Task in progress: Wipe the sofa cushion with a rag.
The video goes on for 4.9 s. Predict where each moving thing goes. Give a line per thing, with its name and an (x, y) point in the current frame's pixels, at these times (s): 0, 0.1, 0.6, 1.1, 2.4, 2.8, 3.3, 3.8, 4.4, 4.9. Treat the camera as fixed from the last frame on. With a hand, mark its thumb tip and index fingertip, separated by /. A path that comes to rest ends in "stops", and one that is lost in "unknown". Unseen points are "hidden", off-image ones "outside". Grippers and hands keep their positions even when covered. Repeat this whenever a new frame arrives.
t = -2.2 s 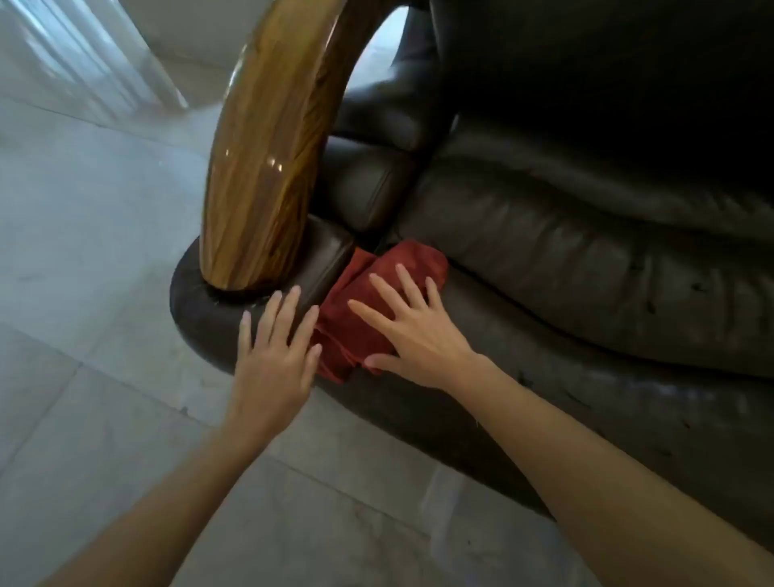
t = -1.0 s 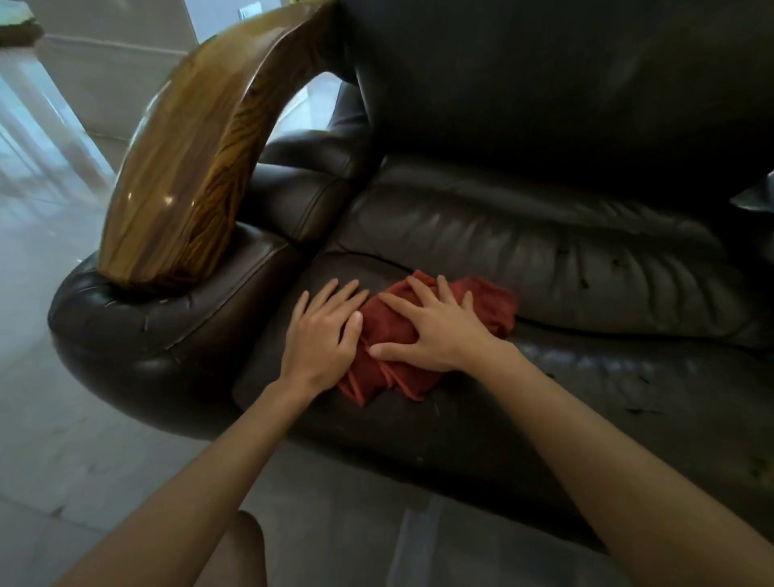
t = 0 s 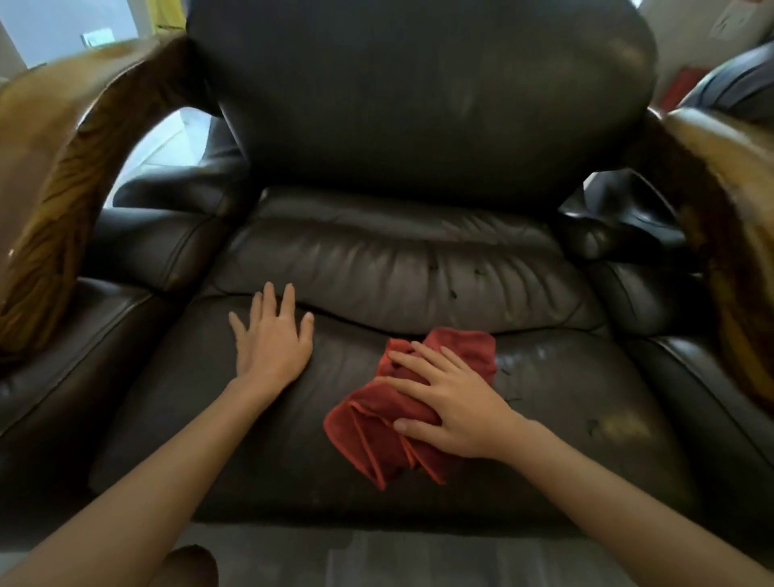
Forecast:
red rag: (409, 402) (411, 401) (416, 323) (400, 243) (456, 293) (448, 349) (560, 367) (445, 375) (554, 349) (508, 347)
left hand: (306, 313)/(286, 284) (313, 313)/(294, 282) (311, 321)/(303, 305) (310, 323)/(305, 314) (398, 311)/(389, 281) (396, 320)/(389, 292) (374, 347)/(376, 323) (373, 347)/(375, 326) stops
right hand: (392, 421)/(378, 373) (394, 418)/(379, 374) (408, 303)/(404, 281) (377, 262)/(376, 234) (453, 316)/(452, 284) (461, 357)/(448, 339) (534, 354)/(534, 338) (454, 375)/(446, 345) (513, 336)/(517, 325) (501, 329)/(487, 317)

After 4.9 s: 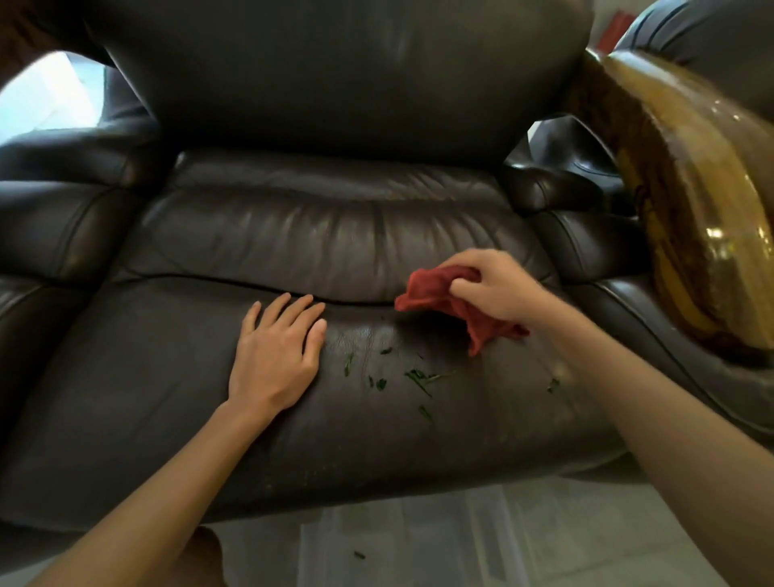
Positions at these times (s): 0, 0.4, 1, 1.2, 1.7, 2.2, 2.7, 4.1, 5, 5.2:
red rag: (460, 305) (478, 306) (422, 265) (343, 290) (449, 294) (456, 314) (578, 378) (488, 396) (455, 372) (451, 352)
left hand: (321, 320)/(320, 301) (320, 320)/(319, 305) (311, 316)/(307, 289) (303, 310)/(286, 270) (307, 312)/(295, 283) (305, 313)/(299, 299) (307, 311)/(307, 311) (308, 310)/(311, 315) (320, 318)/(301, 318) (321, 319)/(303, 308)
right hand: (452, 287)/(437, 275) (434, 290)/(443, 286) (402, 243)/(389, 239) (327, 280)/(310, 267) (420, 274)/(412, 283) (440, 290)/(419, 284) (547, 367)/(557, 342) (467, 407)/(483, 344) (451, 355)/(455, 332) (445, 333)/(452, 317)

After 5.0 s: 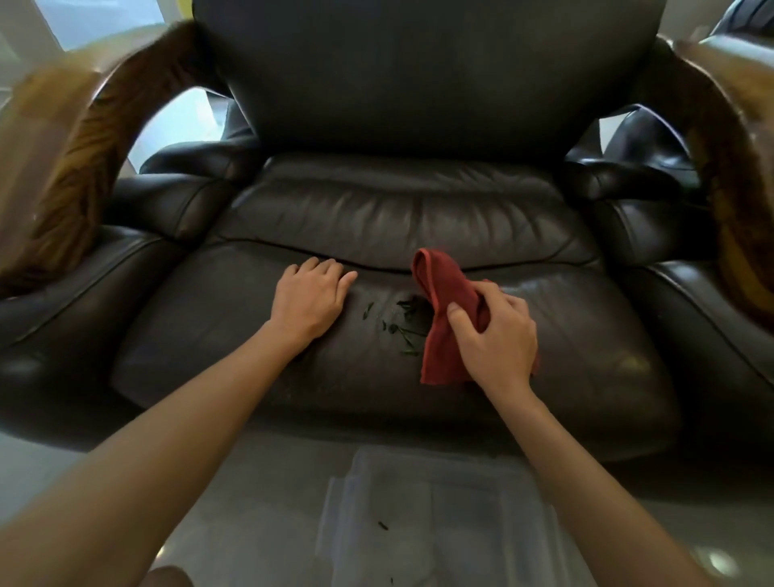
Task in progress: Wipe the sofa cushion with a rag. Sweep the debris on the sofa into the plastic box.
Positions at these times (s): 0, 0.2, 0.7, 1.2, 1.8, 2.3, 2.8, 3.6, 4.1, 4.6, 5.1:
red rag: (457, 321) (456, 303) (422, 299) (472, 314) (465, 355) (469, 349) (479, 318) (478, 243) (428, 280) (424, 306) (424, 310)
clear plastic box: (441, 523) (441, 523) (441, 523) (441, 523) (441, 523) (447, 536) (464, 565) (489, 525) (449, 529) (456, 563) (462, 561)
left hand: (348, 273)/(336, 277) (349, 274)/(339, 270) (338, 283)/(341, 270) (369, 399)/(367, 422) (370, 514)/(319, 477) (359, 520)/(336, 503) (358, 517)/(349, 494) (337, 506)/(338, 486) (315, 511)/(302, 493) (307, 513)/(300, 498) (310, 513)/(300, 490)
right hand: (452, 302)/(462, 286) (448, 283)/(459, 272) (419, 281)/(420, 254) (487, 307)/(489, 270) (438, 352)/(485, 305) (459, 339)/(468, 321) (495, 303)/(490, 296) (501, 220)/(498, 208) (420, 252)/(420, 235) (381, 302)/(382, 285) (380, 304)/(381, 287)

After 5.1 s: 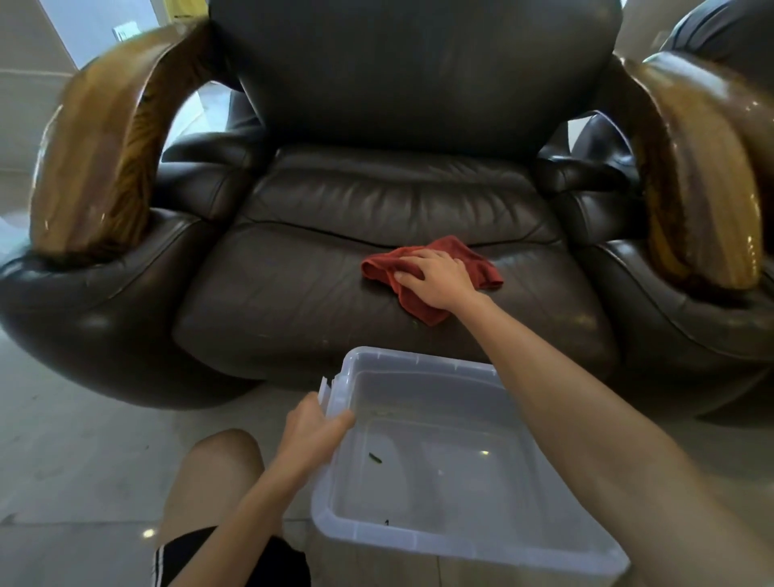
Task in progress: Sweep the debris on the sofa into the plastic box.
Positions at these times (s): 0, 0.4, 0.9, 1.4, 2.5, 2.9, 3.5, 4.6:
red rag: (429, 276) (426, 289) (431, 315) (432, 305) (446, 431) (415, 466) (428, 485) (460, 485)
clear plastic box: (460, 460) (457, 464) (465, 456) (456, 459) (462, 473) (462, 472) (440, 480) (444, 475)
left hand: (354, 417)/(343, 405) (354, 410)/(341, 402) (356, 409)/(344, 405) (356, 413)/(344, 405) (361, 442)/(353, 429) (371, 445)/(368, 437) (362, 465)/(353, 450) (374, 464)/(348, 446)
right hand: (396, 271)/(394, 259) (398, 288)/(397, 278) (417, 292)/(423, 305) (421, 312)/(419, 294) (445, 401)/(434, 401) (421, 447)/(413, 437) (437, 472)/(428, 458) (448, 494)/(451, 475)

